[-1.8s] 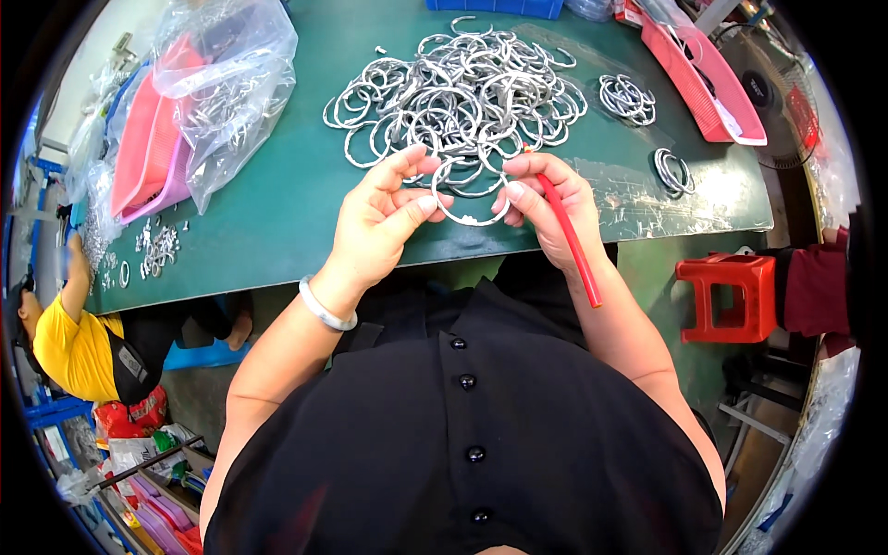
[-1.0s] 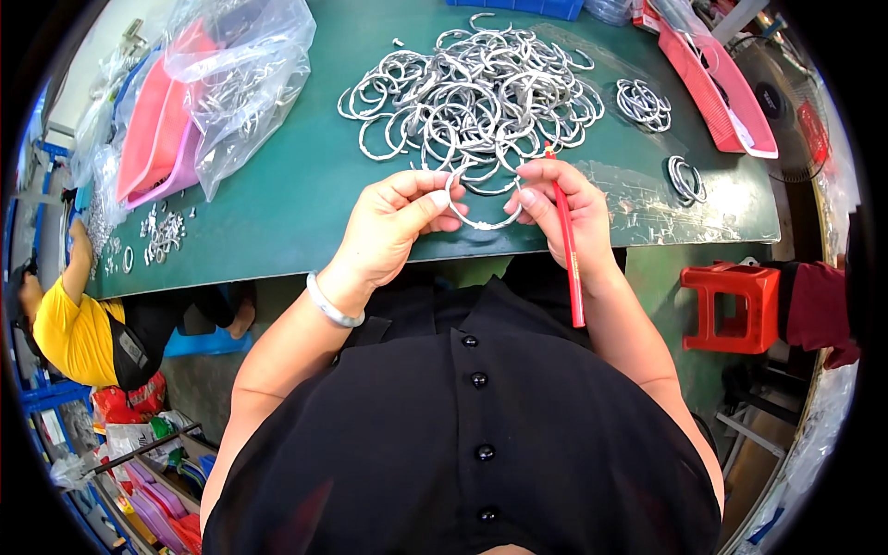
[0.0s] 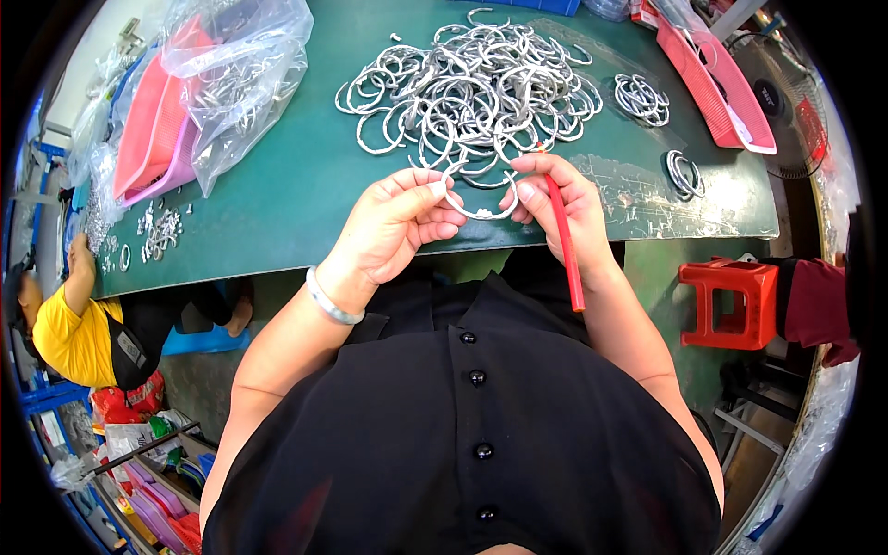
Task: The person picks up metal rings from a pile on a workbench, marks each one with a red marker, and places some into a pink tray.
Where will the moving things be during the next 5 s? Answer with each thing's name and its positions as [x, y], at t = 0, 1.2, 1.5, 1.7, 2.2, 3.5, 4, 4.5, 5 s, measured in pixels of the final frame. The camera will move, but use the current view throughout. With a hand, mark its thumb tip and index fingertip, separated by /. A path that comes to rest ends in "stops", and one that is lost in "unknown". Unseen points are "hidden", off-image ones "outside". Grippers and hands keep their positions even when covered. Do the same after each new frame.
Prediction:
red marker pencil: [565, 230] [560, 239] [564, 239] [565, 238] [557, 242] [540, 241] [540, 226] [551, 224] [552, 226]
open silver metal ring: [480, 190] [488, 196] [490, 198] [488, 198] [478, 192] [458, 181] [424, 193] [200, 21] hidden
left hand: [437, 182]/[448, 180] [440, 207]/[450, 189] [442, 209]/[452, 194] [440, 209]/[448, 192] [437, 194]/[439, 174] [453, 193]/[466, 186] [445, 199]/[458, 187] [192, 11]/[194, 7] [342, 68]/[343, 54]
right hand: [523, 185]/[514, 166] [529, 196]/[529, 169] [530, 198]/[533, 180] [529, 198]/[532, 180] [518, 205]/[527, 186] [495, 202]/[509, 183] [509, 189]/[517, 172] [522, 186]/[527, 177] [522, 186]/[528, 179]

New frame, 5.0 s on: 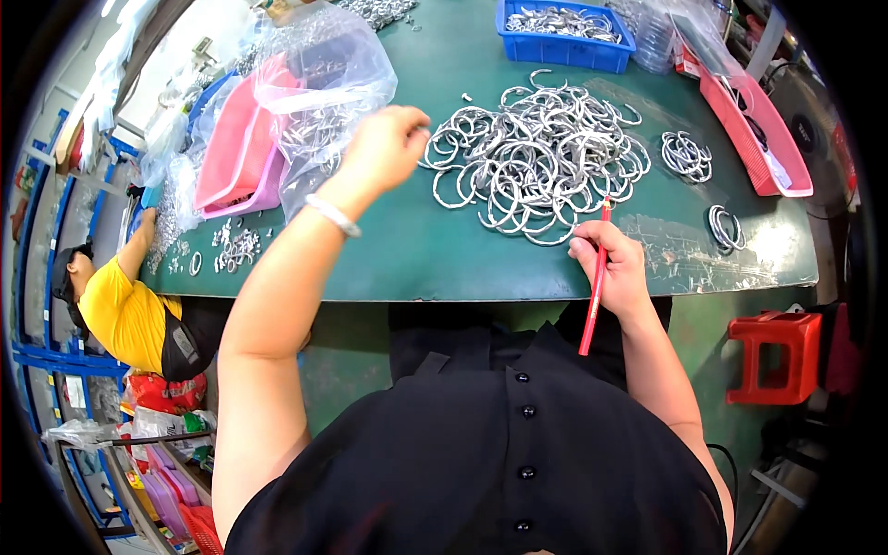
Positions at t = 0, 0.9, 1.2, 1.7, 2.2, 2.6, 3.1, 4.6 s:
red marker pencil: [598, 280] [596, 274] [601, 274] [602, 279] [617, 274] [625, 274] [616, 281] [584, 288]
open silver metal ring: hidden [458, 143] [507, 234] [534, 236] [541, 233] [540, 236] [539, 236] [523, 245]
left hand: [416, 127]/[416, 113] [450, 135]/[453, 141] [509, 244]/[506, 252] [511, 228]/[520, 254] [507, 224]/[520, 237] [502, 224]/[517, 241] [503, 224]/[517, 242] [507, 236]/[518, 217]
right hand: [573, 244]/[579, 237] [571, 241]/[575, 232] [567, 237]/[568, 214] [569, 239]/[567, 229] [576, 225]/[571, 224] [578, 227]/[570, 230] [567, 242]/[568, 230] [571, 269]/[566, 257]

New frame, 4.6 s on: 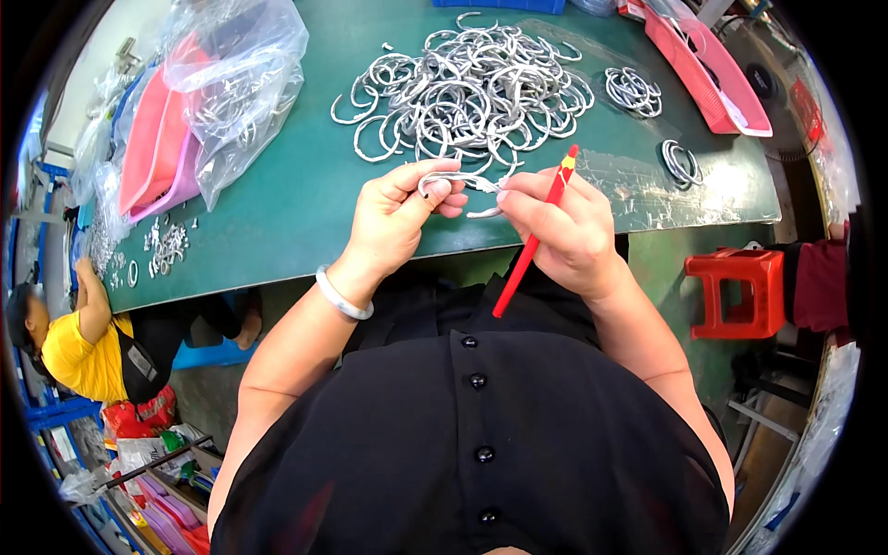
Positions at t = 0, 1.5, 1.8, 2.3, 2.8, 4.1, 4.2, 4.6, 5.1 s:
red marker pencil: [537, 230] [538, 222] [543, 222] [543, 221] [542, 223] [566, 223] [564, 223] [537, 237] [532, 233]
open silver metal ring: [462, 190] [483, 181] [259, 7] hidden hidden hidden hidden hidden hidden
open silver metal ring: [376, 137] [376, 137] [376, 137] [376, 137] [377, 154] [479, 190] [479, 189] [473, 201] [476, 203]
left hand: [443, 183]/[455, 162] [451, 193]/[449, 177] [260, 37]/[251, 34] [332, 78]/[323, 72] [359, 143]/[353, 143] [440, 180]/[444, 188] [438, 181]/[445, 187] [445, 194]/[460, 195] [452, 199]/[468, 203]
right hand: [519, 211]/[512, 198] [515, 196]/[522, 181] [526, 189]/[528, 180] [529, 188]/[530, 180] [526, 188]/[528, 180] [525, 183]/[520, 164] [524, 184]/[521, 163] [500, 200]/[505, 171] [495, 198]/[499, 165]

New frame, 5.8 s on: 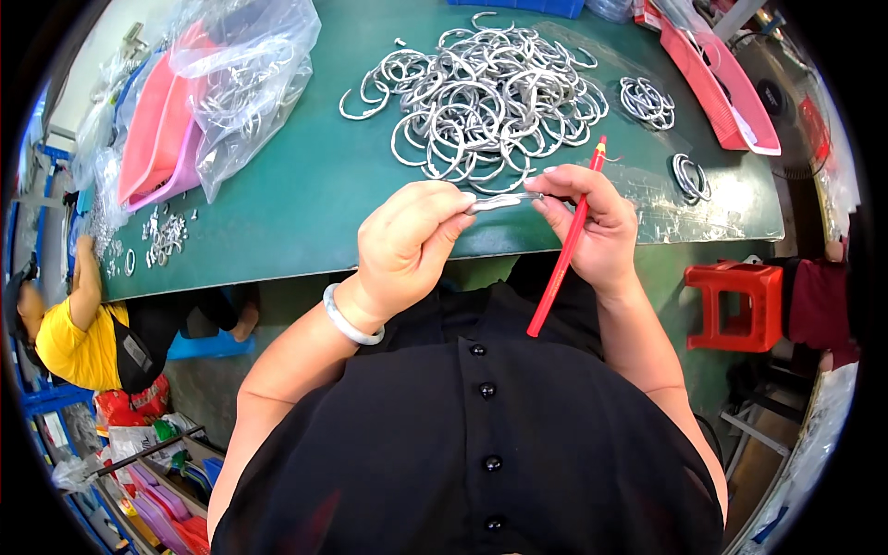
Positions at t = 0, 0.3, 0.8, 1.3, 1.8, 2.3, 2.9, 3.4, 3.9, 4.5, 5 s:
red marker pencil: [570, 239] [570, 235] [565, 234] [568, 235] [568, 238] [568, 238] [563, 240] [558, 243] [570, 244] [569, 233] [535, 223]
open silver metal ring: [501, 201] [515, 199] [519, 198] [499, 192] [500, 191] [504, 197] [179, 18] hidden hidden hidden hidden
open silver metal ring: [362, 100] [362, 100] [362, 100] [362, 100] [362, 100] [362, 100] [362, 100] [362, 100] [362, 100] [374, 122] [359, 155]
left hand: [462, 213]/[466, 199] [479, 214]/[484, 199] [492, 214]/[492, 202] [461, 174]/[466, 178] [458, 176]/[467, 184] [461, 176]/[466, 184] [196, 5]/[183, 10] [324, 184]/[314, 162] [330, 178]/[318, 159] [351, 120]/[341, 126] [340, 146]/[335, 155]
right hand: [537, 203]/[547, 172] [542, 200]/[550, 168] [539, 197]/[546, 165] [539, 199]/[545, 165] [537, 201]/[540, 168] [540, 203]/[541, 175] [541, 212]/[543, 186] [539, 212]/[540, 191] [547, 212]/[545, 195] [555, 198]/[557, 181] [500, 183]/[502, 161]

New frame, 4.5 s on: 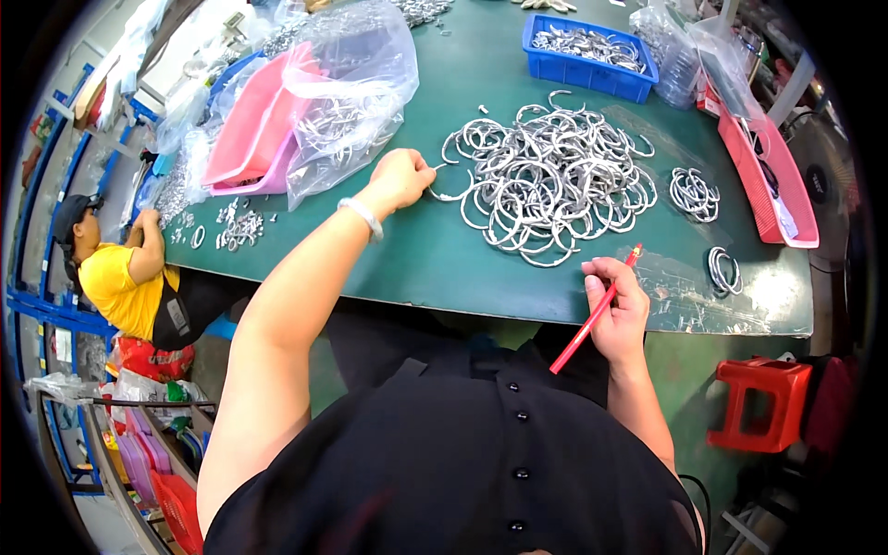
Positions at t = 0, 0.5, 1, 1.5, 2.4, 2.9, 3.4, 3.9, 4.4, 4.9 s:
red marker pencil: [598, 311] [566, 297] [571, 310] [573, 314] [586, 318] [575, 325] [573, 328] [578, 327] [577, 323] [575, 316]
open silver metal ring: [450, 180] [436, 212] [506, 268] [525, 270] [526, 267] [516, 280] [513, 282] [534, 291] [524, 266] [475, 252]
left hand: [430, 172]/[420, 175] [417, 198]/[411, 205] [486, 241]/[476, 246] [504, 258]/[496, 247] [487, 254]/[503, 247] [494, 274]/[502, 256] [490, 274]/[491, 241] [502, 294]/[508, 268] [494, 263]/[502, 234] [495, 254]/[506, 242]
right hand: [592, 278]/[596, 263] [544, 258]/[549, 239] [542, 273]/[549, 253] [549, 284]/[562, 252] [567, 272]/[566, 251] [555, 290]/[561, 270] [554, 293]/[558, 274] [567, 285]/[578, 253] [560, 286]/[573, 247] [561, 276]/[568, 245]

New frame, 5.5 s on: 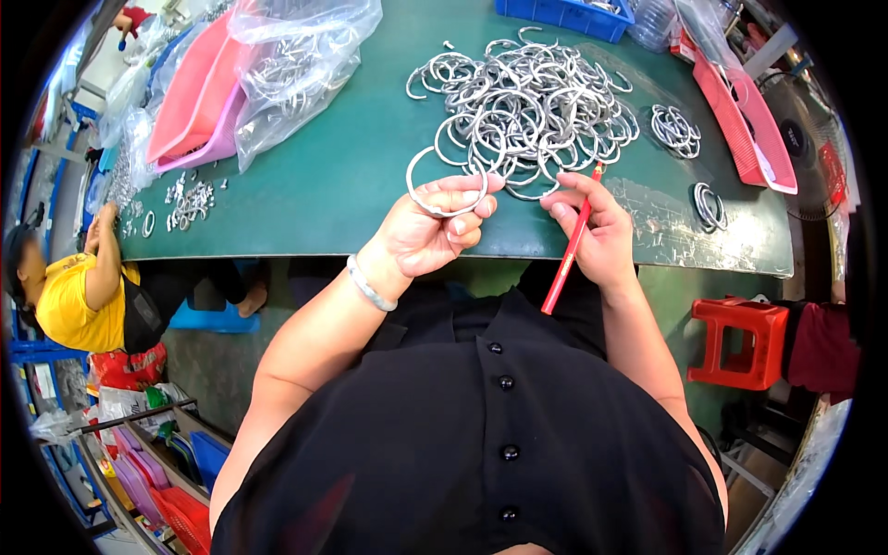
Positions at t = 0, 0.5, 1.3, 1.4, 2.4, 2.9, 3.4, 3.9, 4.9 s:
red marker pencil: [573, 241] [570, 244] [565, 241] [566, 242] [585, 256] [611, 252] [608, 252] [590, 261] [553, 270]
open silver metal ring: [447, 180] [289, 3] hidden hidden hidden hidden hidden hidden hidden
open silver metal ring: [458, 142] [458, 142] [455, 136] [459, 127] [513, 223] [517, 199] [513, 200] [511, 201] [498, 210]
left hand: [470, 191]/[497, 182] [291, 2]/[296, 1] [446, 131]/[438, 128] [445, 124]/[437, 122] [499, 203]/[505, 229] [472, 195]/[484, 201] [468, 187]/[479, 200] [468, 186]/[478, 200] [472, 194]/[492, 194]

